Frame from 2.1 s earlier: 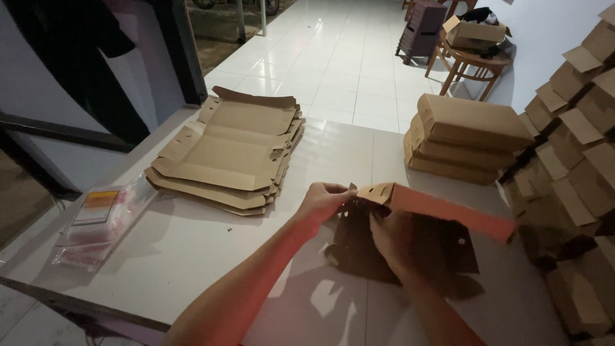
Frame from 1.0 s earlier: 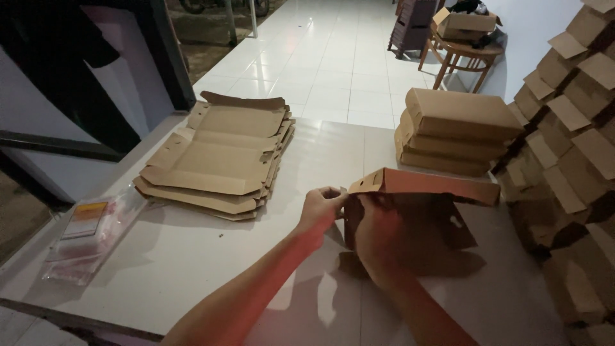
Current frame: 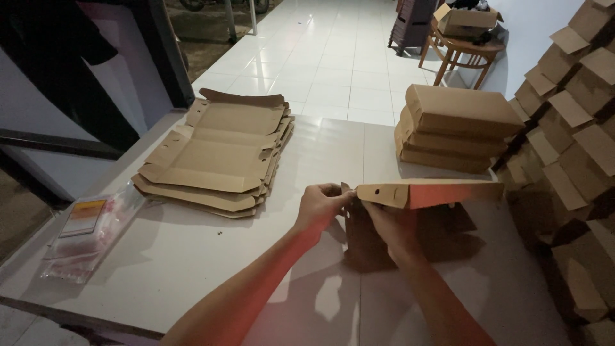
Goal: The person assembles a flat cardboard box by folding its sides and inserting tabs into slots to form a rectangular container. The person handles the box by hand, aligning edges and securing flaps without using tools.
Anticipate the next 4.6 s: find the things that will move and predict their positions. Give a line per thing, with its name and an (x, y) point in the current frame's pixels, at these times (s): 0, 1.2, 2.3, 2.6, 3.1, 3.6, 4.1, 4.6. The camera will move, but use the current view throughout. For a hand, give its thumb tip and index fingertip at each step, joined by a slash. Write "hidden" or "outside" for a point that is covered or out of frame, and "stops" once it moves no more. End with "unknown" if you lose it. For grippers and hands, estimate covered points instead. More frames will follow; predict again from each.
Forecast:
right hand: (362, 199)/(383, 177) (373, 207)/(382, 197) (362, 201)/(374, 187) (357, 209)/(369, 193) (355, 201)/(373, 186) (362, 202)/(376, 186) (372, 202)/(387, 183) (384, 200)/(394, 190)

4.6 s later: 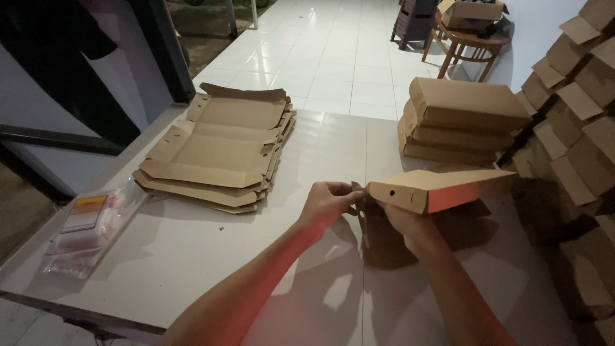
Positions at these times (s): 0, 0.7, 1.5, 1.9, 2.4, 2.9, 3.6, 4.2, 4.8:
left hand: (368, 195)/(363, 192) (366, 194)/(360, 193) (362, 192)/(349, 184) (361, 189)/(345, 179) (358, 192)/(346, 180) (356, 196)/(360, 184) (368, 194)/(361, 182) (364, 189)/(353, 180) (364, 184)/(356, 184)
right hand: (387, 196)/(397, 185) (381, 198)/(384, 197) (373, 202)/(376, 198) (368, 204)/(379, 194) (366, 211)/(371, 202) (373, 200)/(376, 189) (367, 195)/(395, 182) (367, 192)/(389, 181) (368, 190)/(391, 177)

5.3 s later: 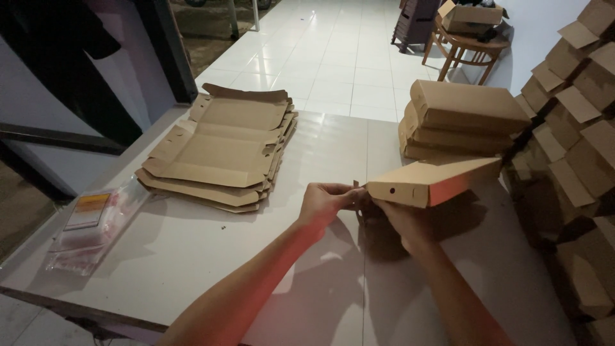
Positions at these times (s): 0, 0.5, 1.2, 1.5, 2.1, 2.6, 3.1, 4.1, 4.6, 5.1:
brown cardboard box: (429, 196) (430, 197) (436, 224) (431, 217) (426, 219) (424, 215) (376, 206) (359, 194) (357, 190) (346, 197)
left hand: (368, 193)/(361, 189) (366, 206)/(368, 185) (361, 203)/(375, 188) (358, 200)/(369, 186) (359, 189)/(359, 181) (360, 194)/(358, 184) (336, 185)/(325, 159) (402, 241)/(407, 229) (390, 211)/(391, 205) (394, 214)/(393, 231)
right hand: (369, 189)/(390, 177) (377, 189)/(378, 182) (366, 198)/(374, 192) (362, 201)/(374, 196) (390, 218)/(395, 208) (376, 201)/(375, 204) (388, 235)/(403, 252) (418, 221)/(414, 220) (414, 212)/(411, 217) (410, 212)/(409, 209)

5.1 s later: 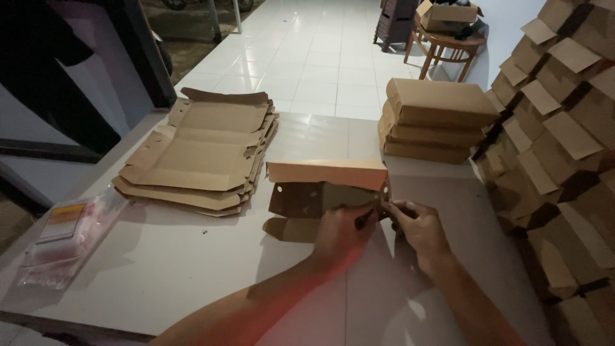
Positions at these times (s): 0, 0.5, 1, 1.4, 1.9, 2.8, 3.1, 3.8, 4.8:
brown cardboard box: (327, 195) (330, 194) (324, 191) (331, 190) (402, 185) (402, 188) (402, 186) (411, 190) (420, 187)
left hand: (373, 210)/(373, 226) (376, 212)/(373, 231) (373, 213)/(377, 221) (378, 219)/(387, 212) (341, 194)/(342, 198) (351, 199)/(339, 211) (350, 199)/(345, 209) (362, 210)/(357, 208) (364, 203)/(358, 205)
right hand: (390, 207)/(389, 204) (385, 205)/(387, 207) (387, 209)/(386, 207) (392, 203)/(396, 202) (448, 200)/(453, 200) (361, 219)/(361, 215) (370, 202)/(374, 204) (374, 206)/(369, 211) (376, 221)/(365, 204)

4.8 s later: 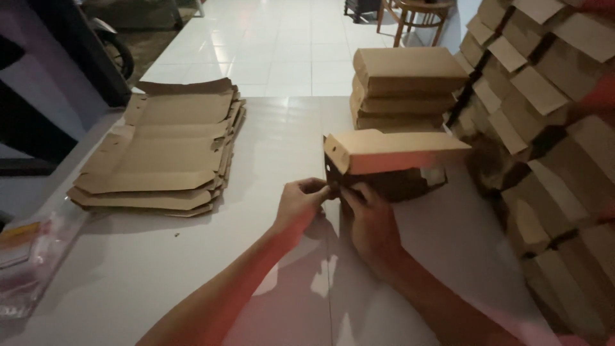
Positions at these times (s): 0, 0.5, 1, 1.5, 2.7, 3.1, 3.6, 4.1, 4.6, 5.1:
left hand: (337, 187)/(332, 189) (336, 185)/(336, 187) (338, 187)/(339, 190) (347, 191)/(339, 193) (340, 185)/(334, 188) (340, 183)/(332, 189) (337, 181)/(334, 188) (333, 180)/(331, 184) stops
right hand: (352, 203)/(339, 187) (350, 200)/(338, 187) (353, 200)/(340, 183) (356, 196)/(354, 180) (335, 184)/(346, 185) (344, 191)/(345, 188) (340, 190)/(343, 182) (344, 199)/(335, 178) (343, 199)/(335, 177) (340, 188)/(340, 173)

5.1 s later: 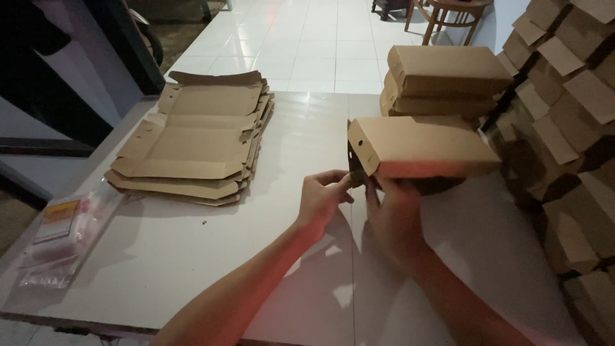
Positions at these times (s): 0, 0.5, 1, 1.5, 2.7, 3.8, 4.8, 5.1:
brown cardboard box: (420, 153) (416, 153) (417, 154) (419, 152) (416, 152) (415, 153) (423, 157) (429, 162)
left hand: (361, 173)/(360, 176) (368, 176)/(359, 178) (363, 179)/(356, 180) (358, 171)/(357, 173) (354, 167)/(354, 166) (347, 165)/(350, 163) (354, 172)/(353, 171) (363, 185)/(352, 175)
right hand: (368, 186)/(369, 171) (367, 181)/(369, 168) (366, 181)/(373, 175) (367, 183)/(359, 167) (363, 181)/(351, 164) (356, 178)/(346, 173) (366, 175)/(387, 157) (364, 176)/(393, 160)

